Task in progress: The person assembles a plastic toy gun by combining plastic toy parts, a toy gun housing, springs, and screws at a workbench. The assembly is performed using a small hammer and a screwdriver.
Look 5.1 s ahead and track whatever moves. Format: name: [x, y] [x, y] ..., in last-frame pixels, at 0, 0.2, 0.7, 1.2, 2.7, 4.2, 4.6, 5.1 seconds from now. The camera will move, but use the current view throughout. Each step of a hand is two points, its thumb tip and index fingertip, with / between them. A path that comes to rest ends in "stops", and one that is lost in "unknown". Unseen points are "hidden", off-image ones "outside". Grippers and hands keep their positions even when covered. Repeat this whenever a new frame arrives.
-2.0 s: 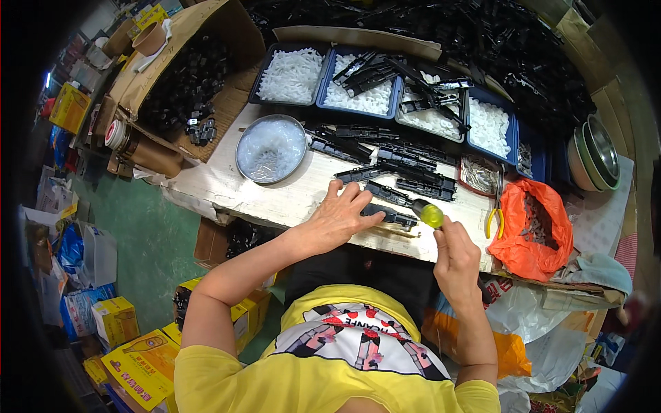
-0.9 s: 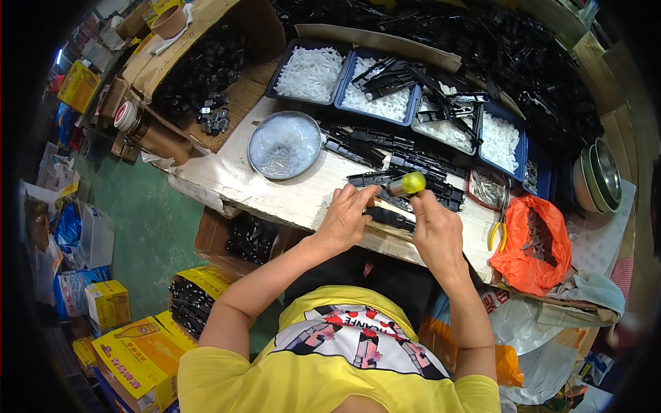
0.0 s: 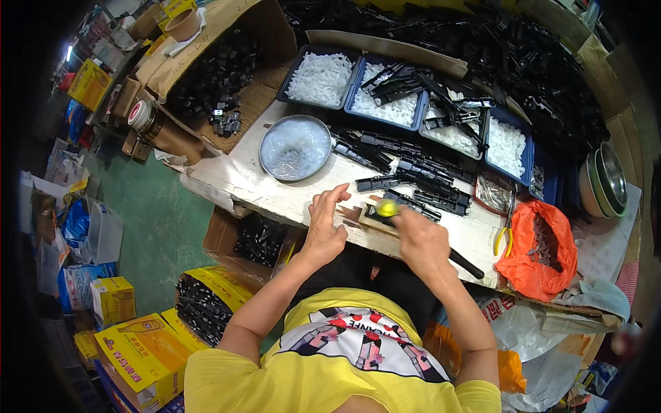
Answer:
small hammer with yellow head: [426, 239] [473, 243] [477, 257] stops
yellow-handled pliers: [507, 229] [507, 229] [506, 228] [462, 242] [427, 235] [500, 229] stops
black toy gun housing: [386, 218] [386, 218] [439, 208] [395, 221] [269, 263] hidden hidden hidden
black toy gun housing: [381, 182] [381, 182] [381, 182] [381, 182] [381, 182] [397, 221] [389, 219] [401, 220]
left hand: [338, 226]/[347, 184] [363, 229]/[371, 190] [397, 216]/[409, 195] [389, 217]/[393, 206] [303, 245]/[309, 243] [249, 160]/[249, 157] [364, 208]/[364, 201] [376, 207]/[372, 204]
right hand: [398, 219]/[400, 210] [463, 227]/[467, 218] [497, 236]/[505, 234] [450, 244]/[459, 238] [423, 241]/[431, 237] [401, 232]/[394, 225] [392, 224]/[386, 219] [393, 223]/[391, 219]

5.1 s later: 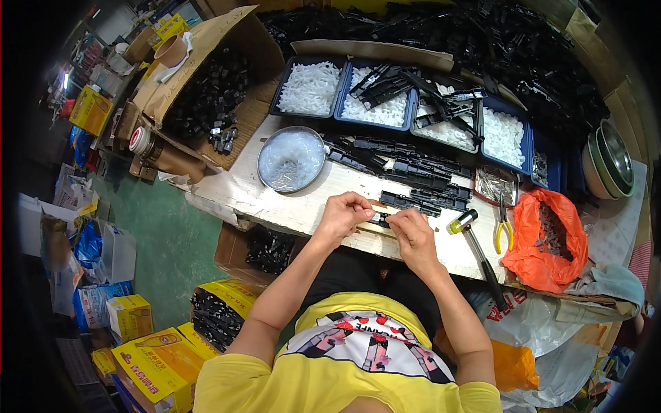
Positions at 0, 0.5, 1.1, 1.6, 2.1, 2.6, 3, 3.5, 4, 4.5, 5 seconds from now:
small white plastic part: hidden hidden hidden hidden [403, 172] [408, 202] [401, 203] [396, 206] [380, 212] hidden hidden
left hand: [376, 211]/[372, 209] [378, 183]/[371, 178] [385, 109]/[382, 99] [371, 108]/[376, 106] [397, 165]/[403, 159] [394, 201]/[402, 192] [394, 208]/[400, 197] [390, 210]/[394, 197] [376, 217]/[382, 206] stops
right hand: [392, 226]/[390, 221] [463, 198]/[463, 195] [488, 187]/[485, 185] [486, 188]/[484, 184] [445, 190]/[445, 184] [416, 201]/[419, 193] [408, 201]/[409, 195] [402, 209]/[406, 207] [390, 220]/[389, 218] [392, 221]/[391, 219] [396, 221]/[392, 215]

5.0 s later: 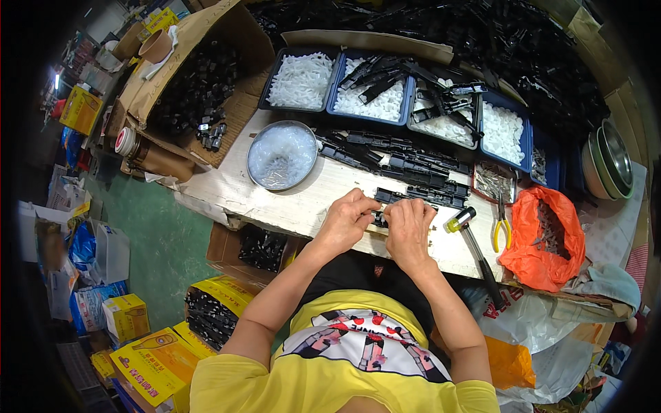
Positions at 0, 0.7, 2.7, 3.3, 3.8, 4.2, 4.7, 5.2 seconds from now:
small white plastic part: hidden hidden hidden hidden [438, 116] [423, 160] [409, 215] [405, 216]
left hand: [370, 216]/[380, 206] [378, 224]/[379, 210] [421, 155]/[418, 150] [441, 123]/[444, 124] [436, 118]/[439, 113] [422, 154]/[423, 154] [403, 215]/[409, 209] [398, 225]/[402, 220]
right hand: [392, 219]/[388, 213] [387, 220]/[389, 217] [491, 198]/[492, 193] [486, 189]/[484, 185] [483, 186]/[482, 180] [486, 187]/[481, 178] [430, 215]/[426, 211] [419, 225]/[413, 219]

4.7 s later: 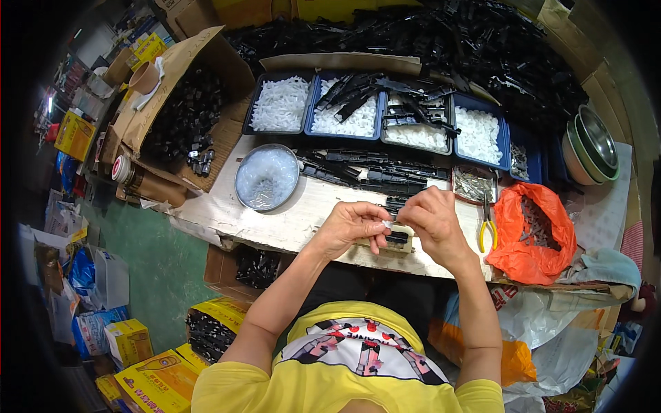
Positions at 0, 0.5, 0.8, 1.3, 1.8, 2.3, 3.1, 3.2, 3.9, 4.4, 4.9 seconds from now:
small white plastic part: hidden hidden hidden hidden hidden hidden [462, 158] [451, 178] [420, 207] [393, 217] hidden
left hand: [382, 225]/[388, 218] [378, 234]/[383, 229] [371, 226]/[375, 221] [366, 244]/[369, 227] [369, 238]/[371, 226] [472, 154]/[471, 150] [461, 151]/[465, 151] [447, 172]/[453, 169] [411, 205]/[417, 199] [384, 223]/[387, 214] [367, 238]/[368, 234]
right hand: [408, 222]/[403, 219] [399, 233]/[391, 227] [389, 234]/[389, 229] [380, 237]/[378, 233] [403, 227]/[399, 220] [462, 190]/[465, 187] [473, 185]/[474, 185] [466, 189]/[465, 189] [427, 205]/[427, 205] [403, 226]/[404, 224] [383, 237]/[386, 238]

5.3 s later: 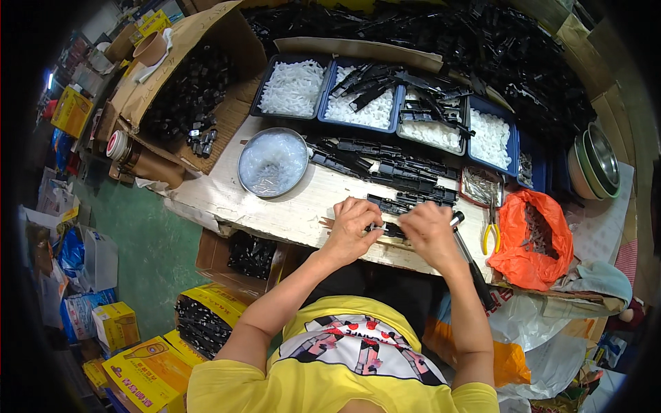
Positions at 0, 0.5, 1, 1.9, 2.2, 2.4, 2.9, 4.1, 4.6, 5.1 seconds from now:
slim white plastic lever: hidden hidden hidden [274, 170] [276, 170] [277, 170] [345, 205] [380, 224] [381, 224] hidden
small grey metal piece: hidden hidden hidden hidden [527, 226] [521, 230] [383, 222] [411, 232] [404, 232] [402, 232]
left hand: [378, 233]/[378, 226] [380, 232]/[380, 232] [313, 95]/[308, 89] [273, 172]/[271, 166] [278, 172]/[278, 167] [277, 175]/[277, 165] [338, 199]/[344, 195] [381, 234]/[384, 218] [381, 234]/[383, 216] [380, 233]/[384, 227]
right hand: [403, 230]/[402, 228] [534, 249]/[544, 240] [532, 248]/[537, 244] [533, 234]/[534, 232] [524, 228]/[528, 221] [516, 233]/[519, 226] [389, 228]/[398, 224] [417, 239]/[423, 230] [407, 240]/[412, 231] [410, 240]/[411, 233]

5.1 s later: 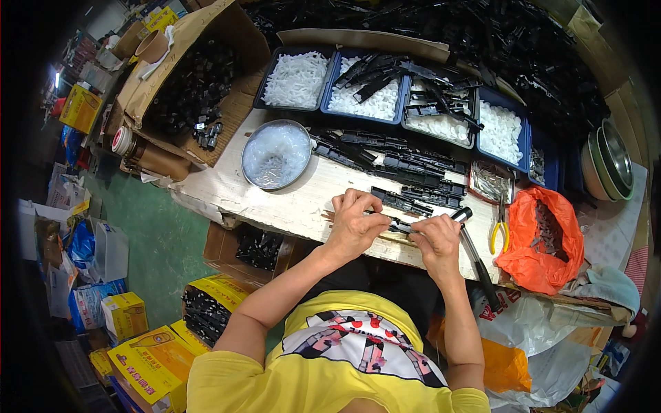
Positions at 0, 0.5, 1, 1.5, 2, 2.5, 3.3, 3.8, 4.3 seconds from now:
small hammer with yellow head: [475, 252] [475, 252] [475, 252] [475, 252] [475, 252] [475, 252] [475, 252] [473, 249] [447, 253]
black housing cover half: [427, 73] [427, 73] [427, 73] [428, 75] [425, 137] [380, 219] [386, 219] [391, 221] [391, 221]
left hand: [384, 228]/[388, 222] [381, 226]/[385, 226] [379, 229]/[385, 226] [378, 232]/[384, 229] [380, 230]/[379, 213] [358, 229]/[355, 204] [364, 226]/[368, 207] [364, 224]/[383, 219] [357, 228]/[383, 221]
right hand: [414, 236]/[416, 228] [425, 237]/[416, 231] [421, 241]/[411, 239] [429, 98]/[430, 92] [423, 155]/[424, 133] [386, 232]/[383, 213] [404, 222]/[402, 206] [466, 240]/[472, 228] [435, 249]/[439, 233]

